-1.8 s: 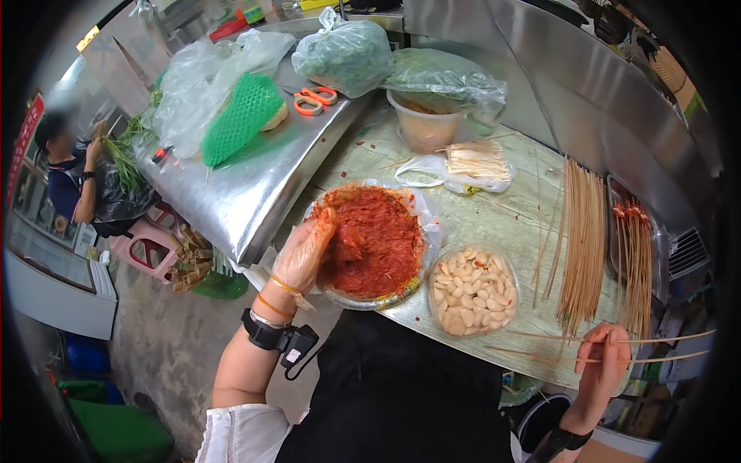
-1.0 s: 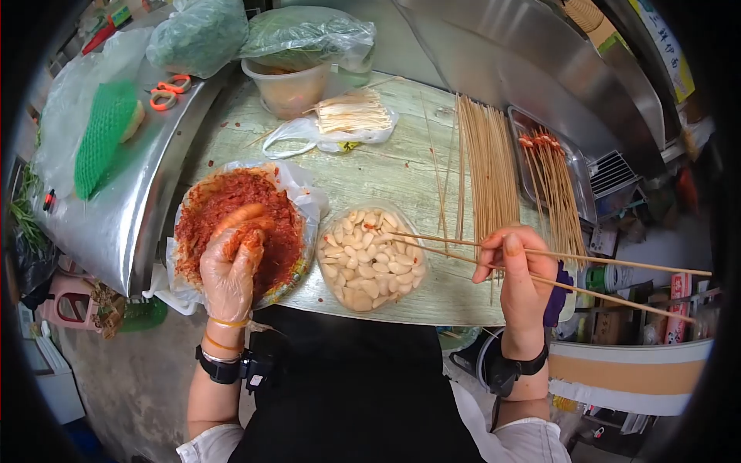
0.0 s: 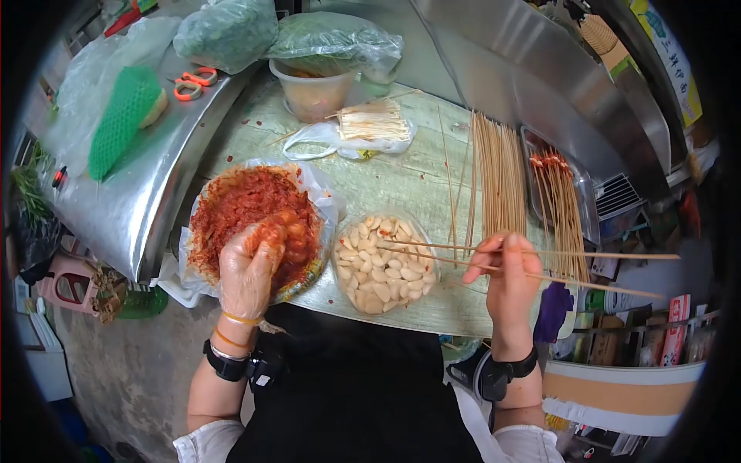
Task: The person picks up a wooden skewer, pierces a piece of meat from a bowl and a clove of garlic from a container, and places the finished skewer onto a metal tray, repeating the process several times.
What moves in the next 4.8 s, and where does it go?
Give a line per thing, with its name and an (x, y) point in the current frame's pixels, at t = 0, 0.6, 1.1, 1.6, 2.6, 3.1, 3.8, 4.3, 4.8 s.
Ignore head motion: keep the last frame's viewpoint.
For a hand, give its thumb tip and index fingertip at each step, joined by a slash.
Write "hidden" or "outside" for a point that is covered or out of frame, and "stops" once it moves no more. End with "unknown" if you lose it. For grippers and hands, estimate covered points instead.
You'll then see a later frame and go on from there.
pair of wooden skewers: (521, 263) (431, 243) (436, 242) (456, 289) (396, 347) (353, 344) (349, 351) (325, 321) (374, 311)
piece of red marinated meat: (276, 235) (293, 274) (292, 270) (290, 246) (275, 237) (254, 229) (236, 222) (246, 224) (248, 221)
peeled garlic clove: (383, 244) (307, 259) (302, 259) (289, 233) (276, 225) (258, 220) hidden hidden hidden
left hand: (278, 236)/(288, 219) (271, 258)/(308, 249) (279, 262)/(298, 245) (267, 244)/(280, 224) (257, 239)/(264, 222) (247, 235)/(249, 217) (234, 225)/(234, 211) (239, 228)/(242, 210) (241, 232)/(242, 212)
right hand: (512, 236)/(485, 250) (448, 218)/(423, 230) (451, 216)/(422, 231) (435, 259)/(402, 266) (330, 310)/(329, 305) (301, 310)/(294, 302) (280, 301)/(274, 293) (291, 296)/(287, 250) (316, 266)/(304, 256)

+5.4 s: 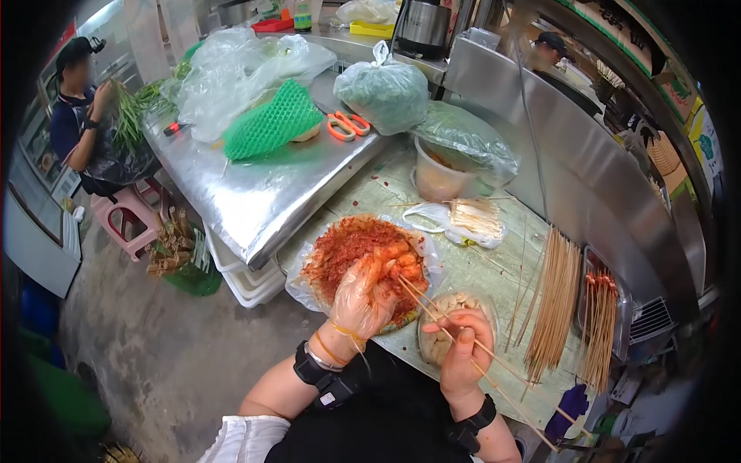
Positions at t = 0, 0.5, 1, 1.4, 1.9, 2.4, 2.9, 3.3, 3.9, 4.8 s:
pair of wooden skewers: (480, 357) (426, 364) (430, 372) (430, 362) (425, 352) (451, 344) (441, 326) (444, 321) (606, 319) hidden
piece of red marinated meat: (393, 270) (371, 273) (378, 277) (378, 276) (376, 275) (383, 276) (387, 277) (391, 281) (605, 281) hidden
peeled garlic clove: hidden hidden hidden hidden hidden (386, 279) (388, 278) (394, 282) (605, 282) hidden
left hand: (376, 266)/(390, 247) (354, 264)/(370, 255) (358, 264)/(376, 256) (360, 264)/(378, 256) (362, 266)/(378, 255) (371, 269)/(362, 243) (370, 271)/(358, 241) (373, 279)/(357, 240) (375, 264)/(370, 240) (380, 268)/(381, 250)
right hand: (464, 332)/(455, 319) (398, 330)/(406, 304) (409, 340)/(405, 324) (419, 341)/(413, 330) (404, 341)/(402, 325) (449, 335)/(444, 315) (452, 329)/(451, 310) (473, 334)/(466, 323) (619, 324)/(617, 314) (558, 317)/(559, 324)

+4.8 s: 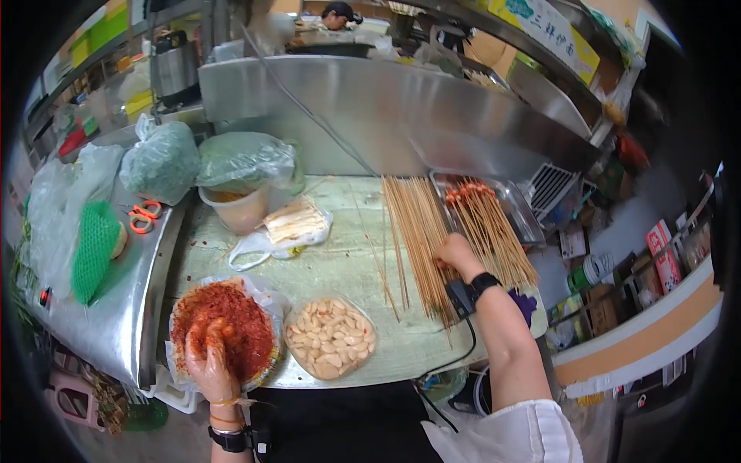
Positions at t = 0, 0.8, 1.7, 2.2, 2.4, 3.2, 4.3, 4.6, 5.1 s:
pair of wooden skewers: hidden (446, 231) (402, 328) (410, 333) (409, 326) (415, 330) (397, 314) (395, 316) (406, 312)
left hand: (212, 335)/(206, 318) (213, 334)/(209, 318) (229, 356)/(225, 347) (225, 331)/(218, 332) (206, 331)/(198, 330) (228, 333)/(228, 332) (229, 332)/(230, 321) (230, 331)/(232, 320) (232, 339)/(235, 327)
right hand: (437, 254)/(441, 259) (440, 236)/(443, 244) (355, 332)/(352, 333) (383, 327)/(377, 332) (397, 316)/(390, 324) (396, 321)/(388, 327) (335, 317)/(332, 327) (366, 312)/(358, 324) (391, 299)/(379, 316)

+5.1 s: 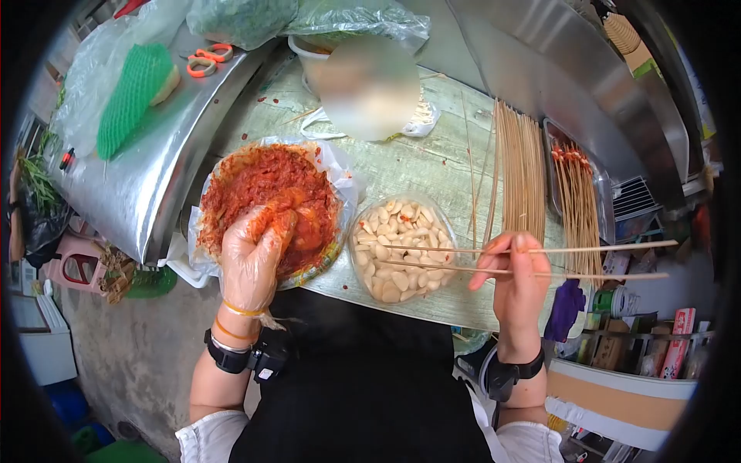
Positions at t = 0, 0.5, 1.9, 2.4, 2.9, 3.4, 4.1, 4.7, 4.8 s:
pair of wooden skewers: (527, 263) (519, 318) (487, 327) (465, 331) (418, 340) (379, 341) (476, 276) (577, 204) hidden
piece of red marinated meat: (280, 220) (316, 249) (308, 225) (306, 220) (296, 218) (272, 209) (283, 188) (567, 156) hidden
peeled garlic clove: (381, 252) (315, 249) (299, 210) (301, 210) (291, 206) (268, 198) (285, 183) (568, 155) hidden
left hand: (287, 223)/(295, 207) (331, 262)/(334, 231) (280, 224)/(292, 197) (279, 225)/(294, 199) (279, 223)/(286, 202) (255, 210)/(257, 190) (253, 215)/(232, 180) (241, 213)/(241, 186) (241, 217)/(239, 189)
right hand: (518, 240)/(492, 254) (486, 292)/(457, 286) (486, 320)/(458, 299) (447, 321)/(433, 299) (361, 303)/(361, 301) (341, 285)/(317, 280) (447, 272)/(432, 259) (591, 191)/(580, 185) (576, 185)/(566, 181)

